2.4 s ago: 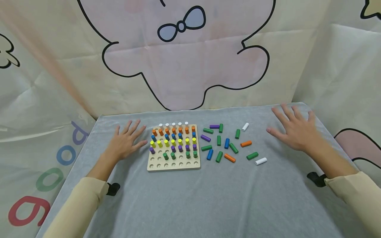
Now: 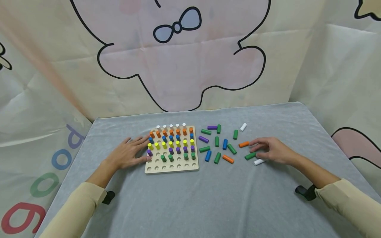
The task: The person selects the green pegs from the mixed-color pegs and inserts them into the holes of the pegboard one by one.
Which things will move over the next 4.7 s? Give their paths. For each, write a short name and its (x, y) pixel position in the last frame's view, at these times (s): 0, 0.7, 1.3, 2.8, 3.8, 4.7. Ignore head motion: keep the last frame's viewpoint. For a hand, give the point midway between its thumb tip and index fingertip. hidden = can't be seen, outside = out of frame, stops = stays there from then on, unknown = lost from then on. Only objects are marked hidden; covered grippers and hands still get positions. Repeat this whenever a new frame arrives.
green peg: (250, 156) (248, 152) (242, 153) (217, 151) (195, 161) (194, 162)
right hand: (256, 152) (254, 150) (245, 149) (219, 147) (195, 159) (193, 161)

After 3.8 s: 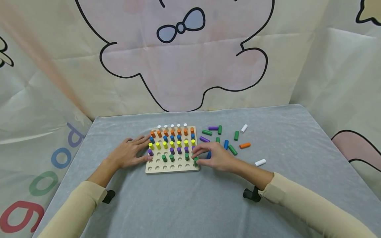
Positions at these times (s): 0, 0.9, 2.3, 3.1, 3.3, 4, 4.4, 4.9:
right hand: (196, 159) (195, 161) (232, 134) (239, 131) (240, 131) (241, 133) stops

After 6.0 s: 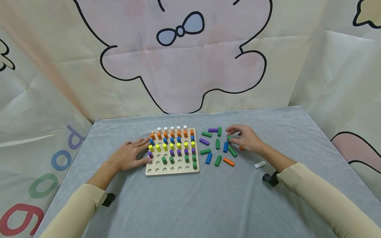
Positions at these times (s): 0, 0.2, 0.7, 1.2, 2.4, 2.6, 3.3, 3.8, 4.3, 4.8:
green peg: (229, 140) (229, 138) (217, 140) (201, 152) (186, 165) stops
right hand: (230, 136) (230, 135) (218, 137) (201, 149) (186, 162) (185, 163) (190, 160) (218, 147) (231, 148) (232, 147)

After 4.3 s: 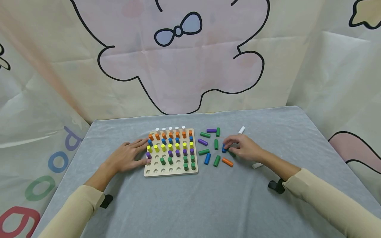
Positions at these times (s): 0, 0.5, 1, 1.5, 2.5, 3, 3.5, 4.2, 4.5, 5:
green peg: (232, 153) (231, 152) (229, 150) (229, 148) (232, 146) (228, 146) (226, 144) (199, 144) (190, 147) (182, 152)
right hand: (229, 148) (231, 147) (232, 147) (233, 147) (236, 144) (230, 144) (227, 141) (199, 141) (189, 144) (181, 151)

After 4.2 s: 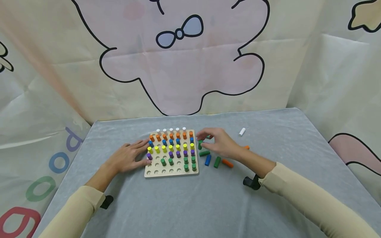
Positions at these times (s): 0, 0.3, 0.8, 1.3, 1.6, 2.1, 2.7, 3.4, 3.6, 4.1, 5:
green peg: (200, 145) (191, 148) (182, 153) (180, 158) (179, 159) stops
right hand: (200, 142) (190, 145) (182, 152) (179, 156) (178, 158) (177, 158) (176, 160) (195, 139) (206, 132) (218, 129) (221, 132)

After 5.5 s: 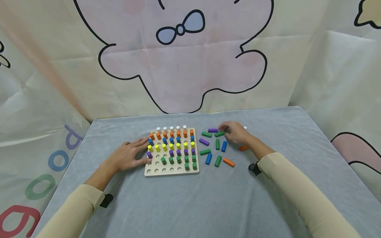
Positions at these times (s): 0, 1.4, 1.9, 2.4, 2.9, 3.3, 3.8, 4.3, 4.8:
green peg: (220, 134) (220, 136) (219, 136) (208, 137) (190, 146) (181, 157) (178, 165) stops
right hand: (224, 133) (223, 133) (220, 132) (210, 133) (191, 144) (182, 155) (178, 162) (179, 165) (194, 147)

